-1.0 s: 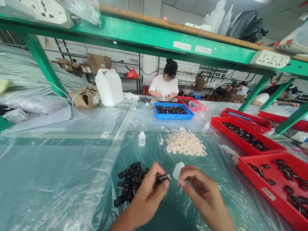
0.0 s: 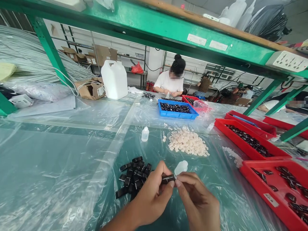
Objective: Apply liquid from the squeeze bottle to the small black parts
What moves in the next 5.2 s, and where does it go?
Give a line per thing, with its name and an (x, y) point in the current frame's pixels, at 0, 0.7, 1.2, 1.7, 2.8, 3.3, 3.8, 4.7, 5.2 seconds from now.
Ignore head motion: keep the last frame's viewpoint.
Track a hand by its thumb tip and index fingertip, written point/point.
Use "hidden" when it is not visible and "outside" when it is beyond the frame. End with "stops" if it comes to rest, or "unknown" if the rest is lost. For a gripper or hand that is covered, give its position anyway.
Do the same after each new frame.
small black plastic part: (168, 179) (168, 182) (169, 184) (167, 184) (175, 186) hidden hidden hidden hidden
left hand: (175, 178)/(169, 185) (172, 185)/(169, 186) (172, 187)/(170, 184) (167, 190)/(168, 180) unknown
right hand: (177, 181)/(177, 183) (175, 183)/(173, 187) (177, 188)/(174, 186) (171, 188)/(174, 198) (179, 191)/(173, 183) (263, 137)/(262, 138) (213, 147)/(209, 146) unknown

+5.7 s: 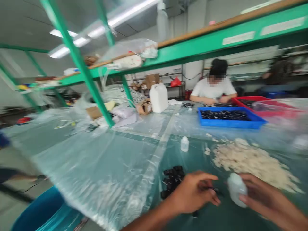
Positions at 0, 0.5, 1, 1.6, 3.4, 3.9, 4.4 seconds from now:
translucent squeeze bottle: (237, 190) (235, 187) (245, 191) (255, 203) hidden hidden (280, 196)
small black plastic part: (215, 191) (208, 177) (208, 181) (216, 188) (218, 190) (219, 191) (211, 186)
left hand: (226, 195)/(222, 185) (212, 176)/(217, 183) (212, 185)/(221, 181) (213, 189)/(224, 183) (214, 189)/(225, 186) (212, 189)/(226, 187) (212, 184)/(218, 189)
right hand: (237, 194)/(231, 179) (235, 193)/(231, 182) (246, 200)/(239, 181) (251, 213)/(247, 191) unknown

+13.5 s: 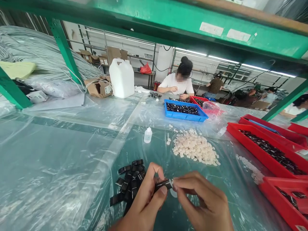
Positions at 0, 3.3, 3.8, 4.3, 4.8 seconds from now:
translucent squeeze bottle: (174, 192) (174, 192) (178, 188) (185, 180) (190, 183)
left hand: (165, 181)/(163, 186) (162, 169)/(152, 200) (154, 185)/(154, 181) (168, 170)/(171, 174) (167, 176)/(177, 173)
right hand: (177, 186)/(173, 188) (264, 158)/(259, 162) (184, 193)/(178, 180) (188, 185)/(184, 170) (195, 187)/(187, 166)

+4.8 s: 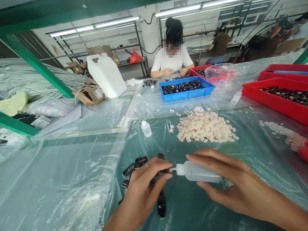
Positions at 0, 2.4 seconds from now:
translucent squeeze bottle: (200, 172) (218, 178)
right hand: (203, 179)/(187, 158) (219, 183)/(208, 168)

